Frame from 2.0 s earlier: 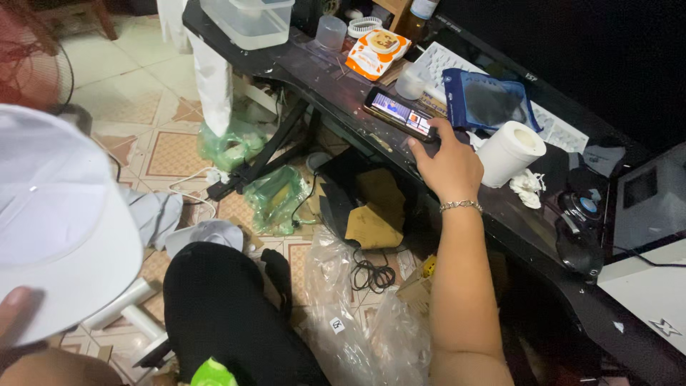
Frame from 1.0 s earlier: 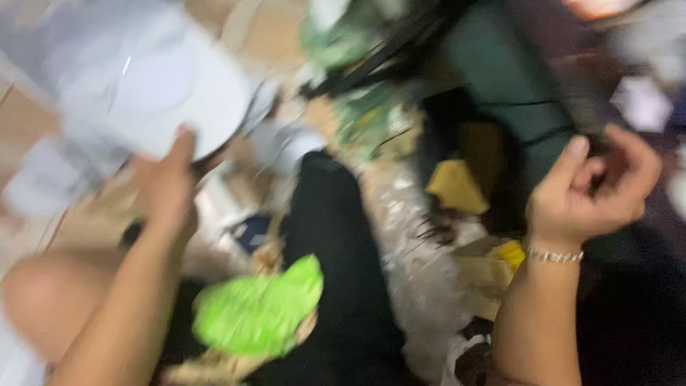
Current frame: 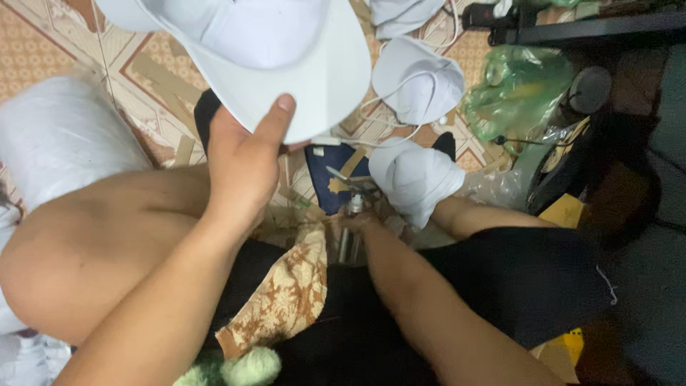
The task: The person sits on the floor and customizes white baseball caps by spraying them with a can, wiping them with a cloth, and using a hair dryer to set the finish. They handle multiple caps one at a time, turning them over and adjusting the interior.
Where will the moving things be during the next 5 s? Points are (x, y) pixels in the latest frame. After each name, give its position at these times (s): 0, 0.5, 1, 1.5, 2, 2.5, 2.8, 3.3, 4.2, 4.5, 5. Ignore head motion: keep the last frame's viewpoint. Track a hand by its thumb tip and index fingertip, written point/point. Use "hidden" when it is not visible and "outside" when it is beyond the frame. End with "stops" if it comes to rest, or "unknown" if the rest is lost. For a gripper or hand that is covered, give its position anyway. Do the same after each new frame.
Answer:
white cap with green sprout logo: (273, 48) outside (313, 35) (300, 83) (346, 174) (279, 147) (342, 159) (356, 311) (356, 286) (346, 264) (329, 202)
bright green cloth: (285, 211) (274, 188) (274, 188) (274, 188) (274, 188) (274, 188) (274, 188) hidden hidden hidden hidden
silver spray can: (350, 231) (342, 183) (451, 320) (469, 354) (449, 341) (456, 357) (474, 368) (483, 358) outside (437, 378) (420, 378)
left hand: (286, 99)/(295, 94) (302, 95)/(294, 80) (303, 131)/(281, 98) (285, 204)/(247, 174) (261, 203)/(256, 165) (251, 166)/(229, 120) (279, 228)/(286, 163) outside/(348, 268) outside/(334, 261) (311, 381)/(315, 229) (312, 203)/(299, 153)
right hand: (341, 212)/(365, 212) (344, 166)/(374, 132) (548, 295)/(514, 253) (540, 363)/(583, 293) (511, 331)/(531, 261) (509, 349)/(578, 313) (479, 357)/(582, 327) (448, 320)/(552, 325) outside (402, 372)/(460, 352) outside

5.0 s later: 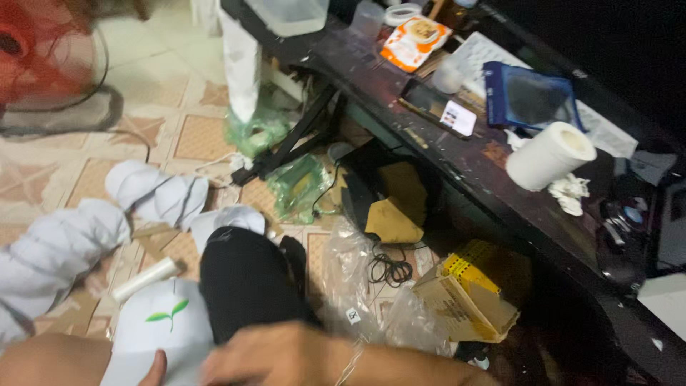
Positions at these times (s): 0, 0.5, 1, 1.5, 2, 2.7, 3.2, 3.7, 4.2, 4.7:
white cap with green sprout logo: (161, 332) (145, 329) (134, 309) (47, 318) (112, 317) (105, 324) (85, 342) (49, 369) (82, 329) outside
silver spray can: (194, 372) (209, 385) outside (239, 337) (255, 328) (172, 318) outside (154, 381) outside outside
left hand: (125, 342)/(115, 321) (163, 335)/(159, 322) (188, 333)/(186, 306) (126, 366)/(108, 326) outside/(134, 337) outside/(153, 351) outside/(126, 348) outside/(9, 347) outside/(139, 344) (110, 360)/(64, 312)
right hand: (250, 385)/(227, 374) (431, 141)/(454, 123) outside/(217, 355) (248, 336)/(278, 242) (252, 306)/(258, 239) (167, 310)/(152, 254) (153, 358)/(134, 306) (171, 332)/(165, 282) (139, 330)/(122, 270) (206, 319)/(214, 255)

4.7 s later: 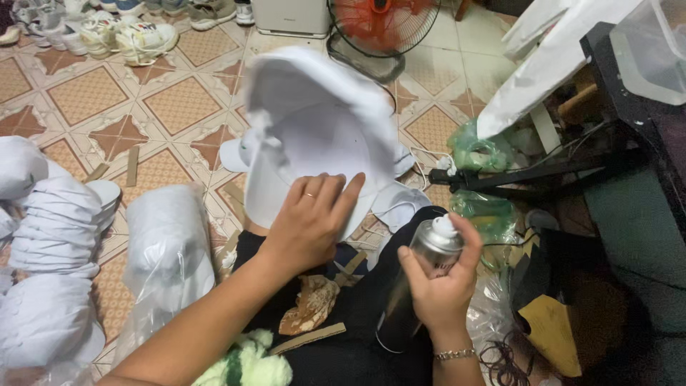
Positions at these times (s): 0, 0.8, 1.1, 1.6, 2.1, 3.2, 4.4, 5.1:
white cap with green sprout logo: (318, 145) (355, 178) (352, 173) (285, 117) (268, 120) (292, 98) (353, 225) (353, 235)
silver spray can: (418, 284) (397, 239) (396, 223) (363, 192) (314, 209) (324, 191) hidden hidden
brown cardboard strip: hidden hidden hidden (352, 261) (352, 261) (358, 236) (364, 251) (342, 223)
left hand: (338, 218)/(355, 171) (347, 233)/(366, 204) (342, 228)/(363, 199) (310, 146)/(297, 112) (232, 116)/(250, 108) (312, 132)/(291, 107) (350, 249)/(360, 235) (329, 252)/(323, 247)
right hand: (403, 248)/(451, 214) (380, 209)/(409, 170) (383, 225)/(405, 180) (367, 179)/(402, 159) (304, 262)/(311, 241) (369, 218)/(370, 222) (360, 266)/(358, 256) (369, 230)/(359, 219)

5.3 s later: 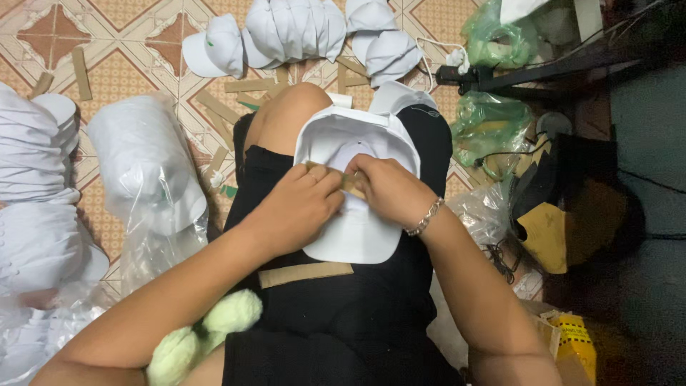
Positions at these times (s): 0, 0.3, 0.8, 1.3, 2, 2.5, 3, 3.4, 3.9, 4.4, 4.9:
white cap with green sprout logo: (356, 184) (361, 196) (358, 203) (355, 205) (353, 208) stops
brown cardboard strip: (343, 182) (345, 207) (340, 216) (336, 222) (355, 225) (369, 227) (365, 228) (361, 228) (357, 227) (352, 232) (349, 228)
left hand: (334, 212)/(331, 204) (327, 224)/(322, 212) (314, 226)/(316, 219) (316, 226)/(315, 222) (314, 219)/(315, 218) (362, 248)/(355, 234) (358, 244)/(358, 238) (357, 255)/(355, 247) (355, 242)/(353, 234) (353, 236)/(334, 228) (323, 180)/(295, 142)
right hand: (362, 183)/(357, 176) (358, 211)/(348, 199) (367, 223)/(347, 217) (340, 218)/(335, 217) (368, 216)/(357, 201) (379, 228)/(376, 211) (363, 252)/(366, 224) (367, 248)/(364, 227) (366, 235)/(369, 221) (365, 224)/(367, 224) (399, 199)/(428, 177)

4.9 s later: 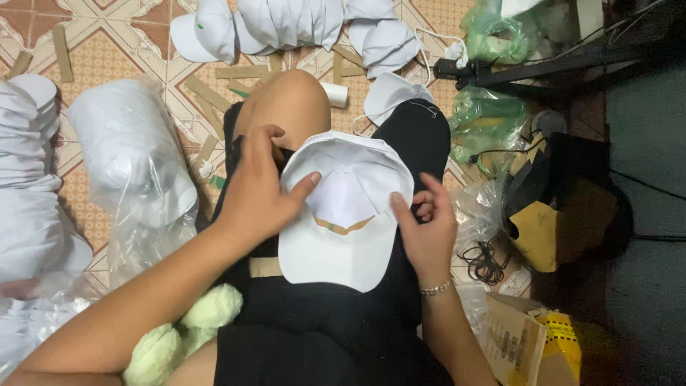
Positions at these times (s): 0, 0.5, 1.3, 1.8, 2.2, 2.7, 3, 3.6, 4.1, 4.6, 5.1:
white cap with green sprout logo: (344, 209) (344, 197) (334, 222) (336, 221) (330, 209) (327, 216) (329, 212) (323, 220) (321, 249) (441, 167) outside
brown cardboard strip: (343, 227) (338, 210) hidden hidden hidden hidden hidden hidden hidden hidden hidden
left hand: (316, 178)/(288, 138) (275, 178)/(289, 155) (304, 242)/(314, 202) (363, 257)/(354, 224) (349, 220)/(348, 211) (255, 154)/(309, 159) (266, 154)/(316, 161) (281, 172)/(315, 173) (297, 185)/(325, 181) (302, 90)/(324, 90) (281, 77)/(282, 62)
right hand: (395, 198)/(425, 176) (405, 185)/(421, 161) (364, 276)/(351, 225) (416, 207)/(404, 210) (425, 262)/(390, 223) (412, 205)/(372, 179) (408, 194)/(365, 173) (421, 200)/(391, 183) (441, 210)/(387, 215) (529, 155)/(491, 140) outside

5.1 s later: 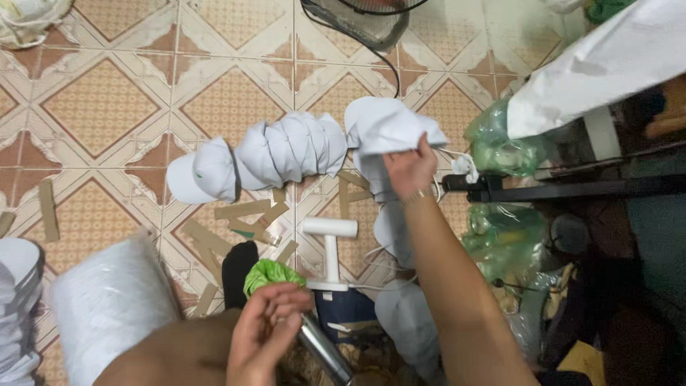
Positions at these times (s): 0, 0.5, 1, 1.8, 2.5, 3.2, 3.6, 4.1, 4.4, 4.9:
white cap with green sprout logo: (391, 127) (368, 127) (368, 127) (368, 127) (368, 127) (368, 127) (368, 127) (368, 127) (368, 127) hidden
white baseball cap: (409, 320) (409, 320) (421, 302) (406, 347) (380, 335) (419, 286) (381, 279) (331, 369) (331, 379) (266, 327)
left hand: (294, 315)/(294, 286) (276, 293)/(275, 268) (327, 297)/(334, 275) (381, 380)/(388, 343) outside outside outside outside outside outside
right hand: (426, 131)/(403, 122) (382, 121)/(373, 123) (372, 324)/(371, 292) (460, 365)/(436, 348) outside outside outside outside outside outside

